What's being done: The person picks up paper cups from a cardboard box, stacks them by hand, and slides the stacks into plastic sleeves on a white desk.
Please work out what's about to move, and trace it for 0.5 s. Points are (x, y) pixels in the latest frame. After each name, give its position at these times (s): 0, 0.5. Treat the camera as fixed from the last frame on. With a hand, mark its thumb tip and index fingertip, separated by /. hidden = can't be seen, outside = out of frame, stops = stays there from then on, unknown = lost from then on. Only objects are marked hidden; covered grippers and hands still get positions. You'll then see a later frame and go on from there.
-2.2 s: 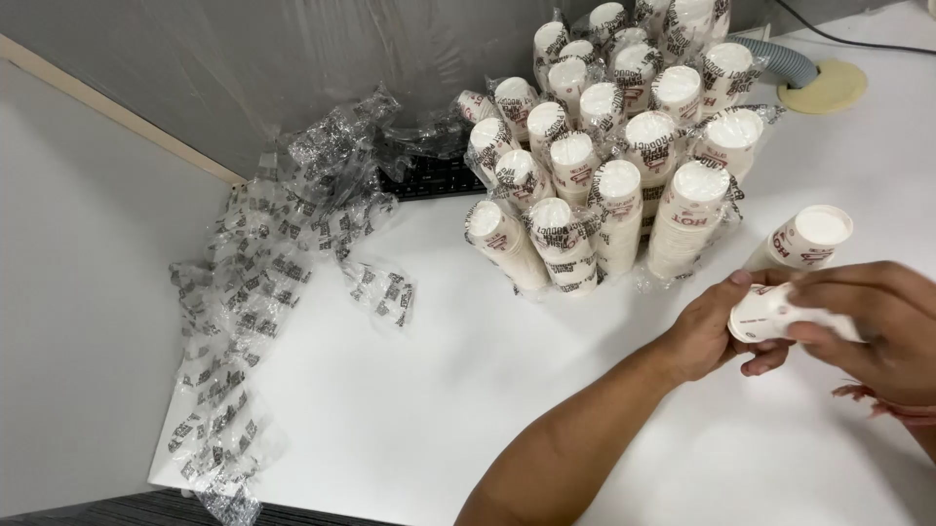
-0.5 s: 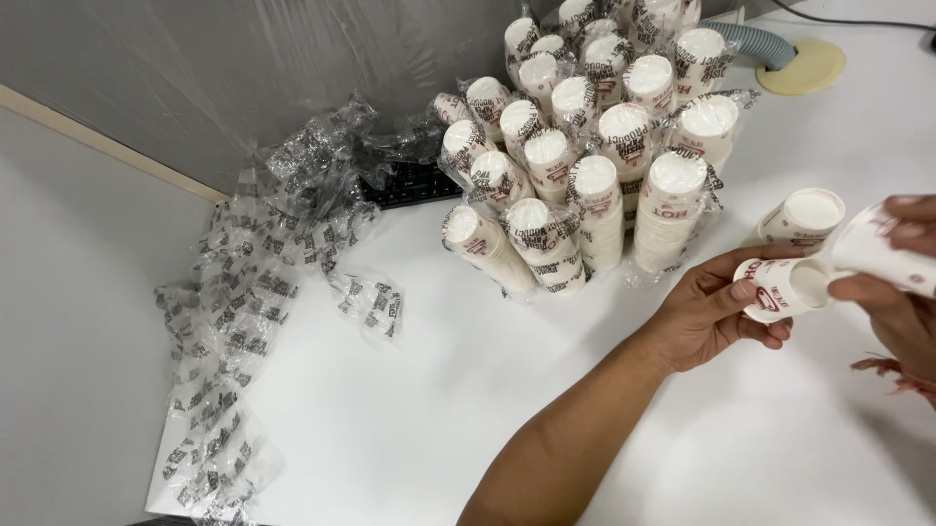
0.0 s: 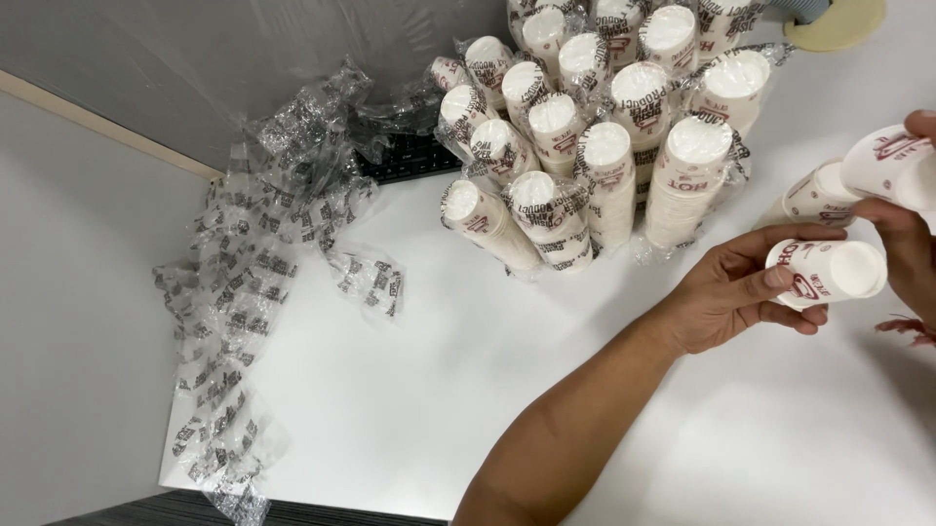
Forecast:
white paper cup with red print: (883, 201) (834, 184)

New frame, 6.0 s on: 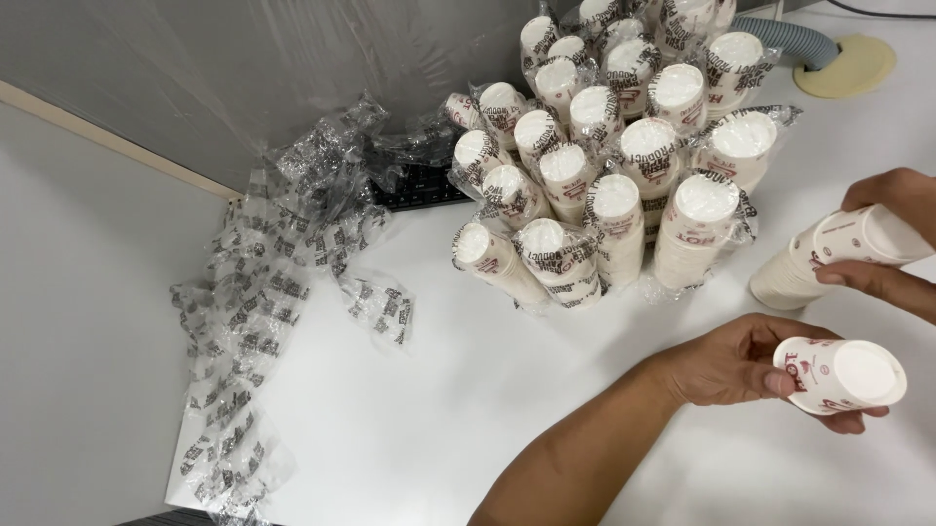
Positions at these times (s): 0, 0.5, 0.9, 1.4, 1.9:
white paper cup with red print: (866, 240) (840, 251) (840, 251) hidden hidden
white paper cup with red print: (831, 376) (817, 355) (830, 300) (844, 238) (837, 244)
left hand: (780, 382)/(833, 371) (762, 358)/(825, 355) (780, 368)/(867, 364) (794, 367)/(855, 358) (810, 361)/(825, 373)

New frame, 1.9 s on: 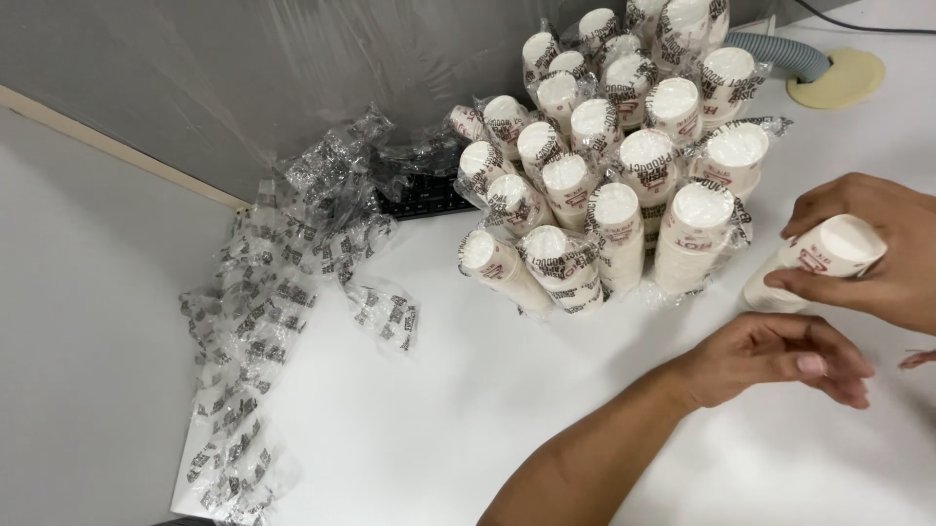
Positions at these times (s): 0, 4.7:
tall stack of white paper cups: (797, 273) (816, 335)
left hand: (815, 366)/(830, 378) (843, 358)/(821, 297)

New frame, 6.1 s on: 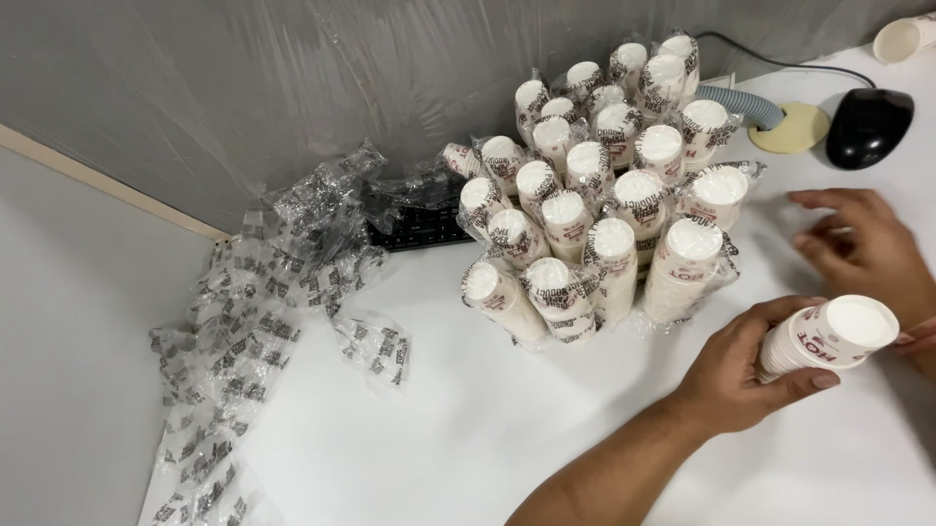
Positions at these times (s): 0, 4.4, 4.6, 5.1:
tall stack of white paper cups: (819, 339) (787, 392) stops
few nested white paper cups: hidden (816, 363) (718, 374) (656, 319)
nested paper cups printed HOT: hidden hidden (875, 363) (866, 300)
left hand: (827, 385)/(801, 320) (893, 519)/(746, 385) (824, 411)/(739, 320) (734, 363)/(703, 325)

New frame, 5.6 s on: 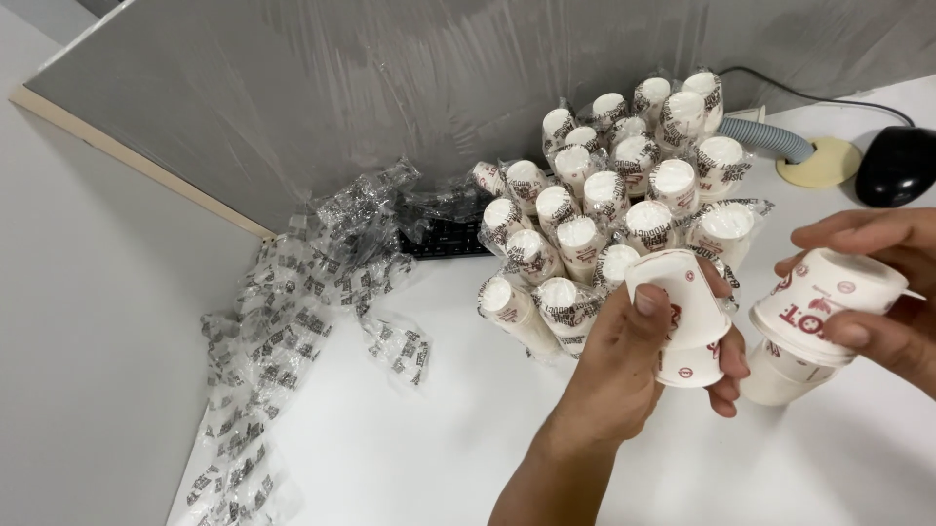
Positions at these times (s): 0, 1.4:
tall stack of white paper cups: (781, 371) (791, 354)
few nested white paper cups: (680, 314) (800, 312)
nested paper cups printed HOT: (826, 302) (775, 346)
left hand: (636, 293)/(712, 320) (819, 364)/(752, 256)
right hand: (831, 317)/(835, 240) (805, 334)/(786, 251)

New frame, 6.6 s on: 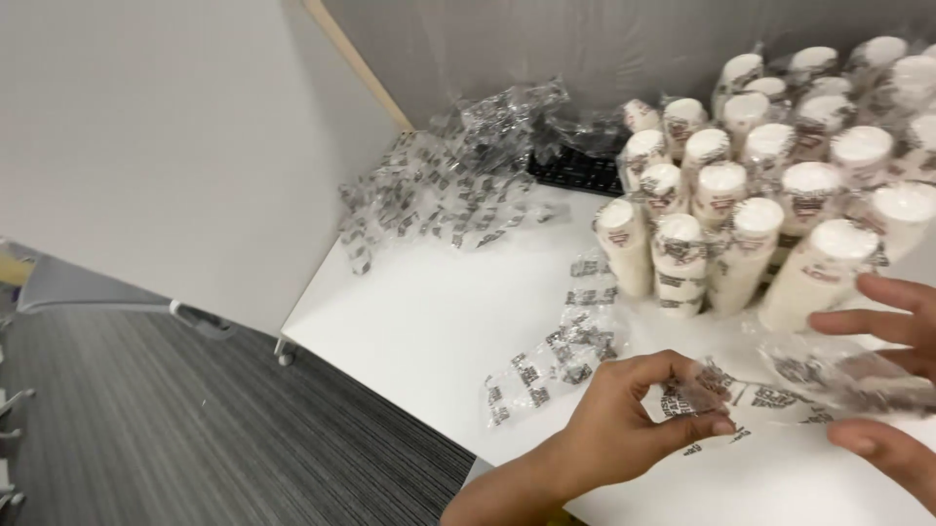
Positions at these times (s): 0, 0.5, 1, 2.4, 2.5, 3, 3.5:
tall stack of white paper cups: hidden (866, 370) (866, 370) (866, 370) (866, 370) (892, 377) outside
clear printed plastic sleeve: (797, 383) (773, 366) (676, 277) outside outside outside outside
left hand: (719, 426)/(706, 403) (606, 360)/(610, 346) (648, 385)/(627, 376) (902, 309)/(929, 312) (922, 307)/outside (855, 373)/(880, 374) outside

